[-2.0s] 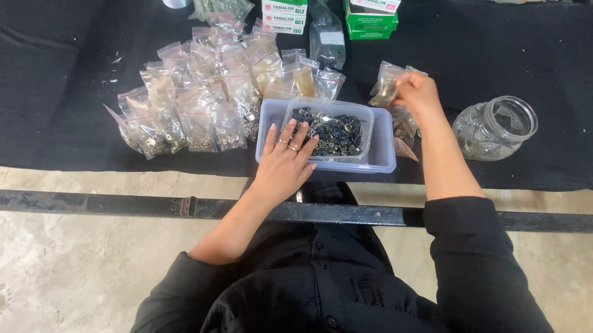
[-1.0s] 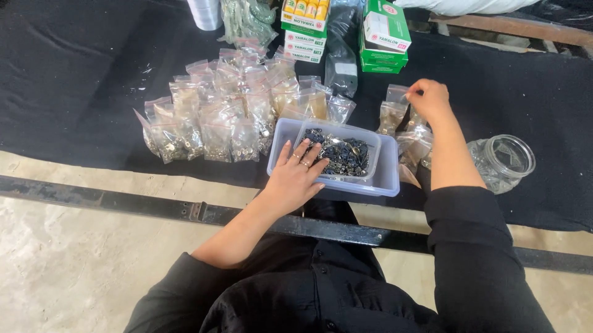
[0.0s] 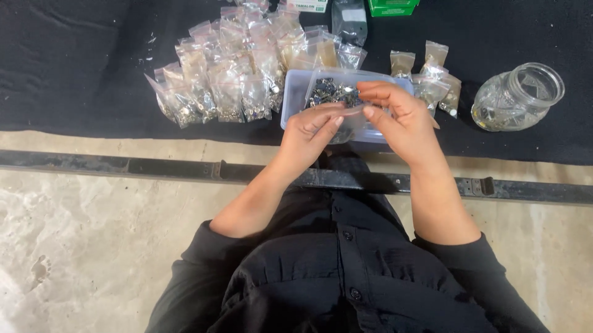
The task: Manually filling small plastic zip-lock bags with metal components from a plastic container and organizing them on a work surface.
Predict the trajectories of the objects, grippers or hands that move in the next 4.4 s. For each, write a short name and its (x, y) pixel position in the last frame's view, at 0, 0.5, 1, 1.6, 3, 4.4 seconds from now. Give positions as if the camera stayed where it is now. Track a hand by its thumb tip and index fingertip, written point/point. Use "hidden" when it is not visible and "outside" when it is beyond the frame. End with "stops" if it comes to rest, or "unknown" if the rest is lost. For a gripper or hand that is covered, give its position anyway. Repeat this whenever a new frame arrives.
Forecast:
clear zip-lock bag with dark metal parts: (346, 124) (343, 124) (346, 132) (336, 157) (326, 98) (324, 101)
left hand: (344, 119)/(354, 111) (342, 120)/(343, 120) (349, 127)/(349, 125) (340, 153)/(358, 151) (334, 104)/(333, 81) (332, 103)/(332, 83)
right hand: (365, 108)/(361, 97) (348, 124)/(350, 116) (354, 130)/(358, 123) (346, 153)/(339, 152) (354, 107)/(355, 102) (340, 118)/(339, 110)

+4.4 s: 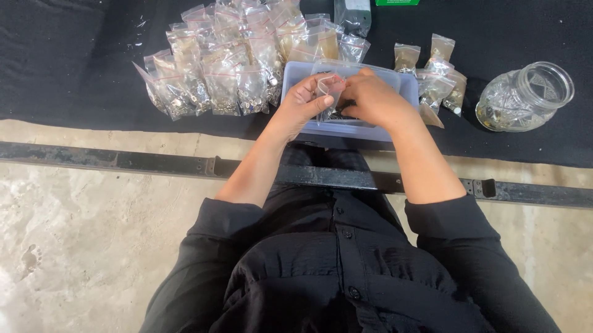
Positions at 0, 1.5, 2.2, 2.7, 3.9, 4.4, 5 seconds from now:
left hand: (336, 99)/(336, 77) (334, 104)/(340, 85) (325, 93)/(330, 77) (326, 96)/(332, 78) (332, 103)/(338, 81) (327, 100)/(335, 81) (330, 105)/(338, 85)
right hand: (343, 114)/(342, 106) (347, 89)/(342, 89) (348, 113)/(354, 109) (349, 106)/(355, 107) (342, 73)/(345, 81) (354, 107)/(358, 102) (360, 82)/(365, 76)

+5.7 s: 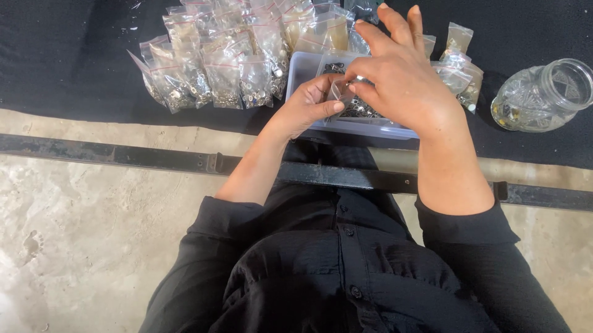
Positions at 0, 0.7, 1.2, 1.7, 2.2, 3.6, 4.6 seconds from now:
clear zip-lock bag with dark metal parts: (339, 96) (340, 95) (326, 84) (325, 81) (340, 92) (349, 91) (348, 81)
left hand: (342, 104)/(350, 81) (341, 103)/(350, 79) (327, 74)/(333, 62) (317, 69)/(324, 69) (341, 96)/(350, 77) (354, 113)/(357, 101) (352, 96)/(355, 89)
right hand: (352, 84)/(352, 83) (371, 67)/(363, 65) (353, 105)/(356, 97) (352, 90)/(352, 92) (367, 63)/(367, 52) (355, 79)/(358, 83) (350, 83)/(346, 81)

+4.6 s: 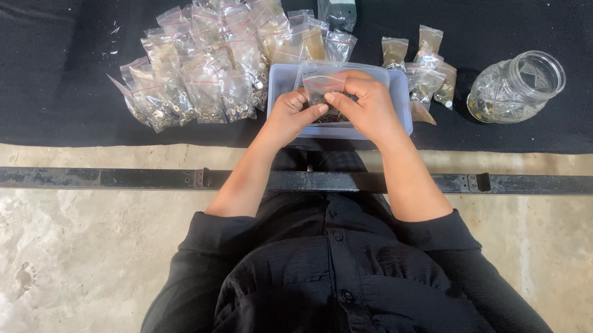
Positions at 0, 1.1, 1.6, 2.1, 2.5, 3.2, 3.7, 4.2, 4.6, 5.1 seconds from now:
clear zip-lock bag with dark metal parts: (323, 91) (445, 9) (418, 37) (412, 43) stops
brown-tinted zip-lock bag: (422, 113) (422, 113) (422, 113) (422, 113) (422, 113) (434, 98) (433, 75) (315, 70) (309, 67) (316, 79)
left hand: (329, 104)/(332, 97) (331, 115)/(338, 94) (329, 117)/(337, 97) (329, 114)/(338, 95) (331, 115)/(339, 96) (332, 114)/(338, 95) (332, 112)/(339, 93) (327, 93)/(328, 85) (322, 91)/(323, 88) (328, 97)/(323, 84)
right hand: (326, 92)/(322, 90) outside (421, 34)/(424, 25) (416, 45)/(440, 3) (451, 74)/(441, 73) (445, 93)/(440, 92) (448, 69)/(440, 69) (334, 84)/(332, 64) (323, 98)/(326, 85) (332, 94)/(332, 93)

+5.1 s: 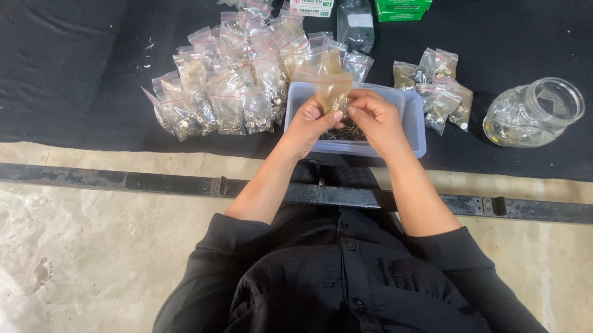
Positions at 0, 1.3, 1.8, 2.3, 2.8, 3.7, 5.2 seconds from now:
brown-tinted zip-lock bag: (334, 95) (338, 108) (341, 110) (344, 114) (346, 122) (345, 115) (339, 89)
left hand: (344, 112)/(339, 99) (328, 91)/(347, 97) (337, 103)/(344, 97) (349, 110)/(352, 104) (350, 120)/(354, 108) (353, 133)/(357, 85) (333, 105)/(340, 88)
right hand: (347, 109)/(347, 109) (352, 105)/(350, 115) (361, 105)/(358, 95) (356, 113)/(357, 106) (355, 123)/(359, 120) (360, 106)/(353, 105) (359, 122)/(351, 129)

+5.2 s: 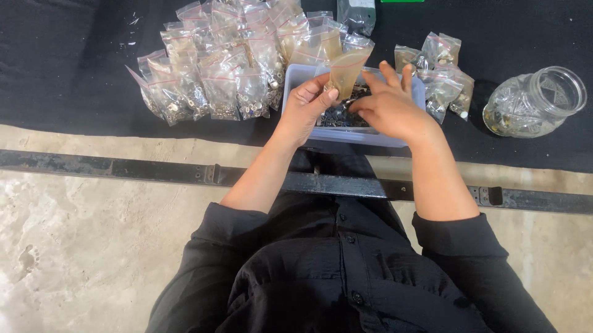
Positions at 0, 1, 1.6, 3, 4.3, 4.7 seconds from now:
brown-tinted zip-lock bag: (346, 73) (350, 87) (353, 94) (354, 104) (362, 104) (364, 107)
left hand: (335, 91)/(342, 73) (341, 98)/(343, 78) (343, 101)/(351, 90) (360, 111)/(361, 90) (347, 106)/(363, 88) (352, 107)/(361, 103)
right hand: (360, 110)/(351, 117) (392, 103)/(392, 100) (376, 84)/(368, 88) (388, 105)/(387, 91) (381, 104)/(384, 107) (390, 85)/(393, 79)

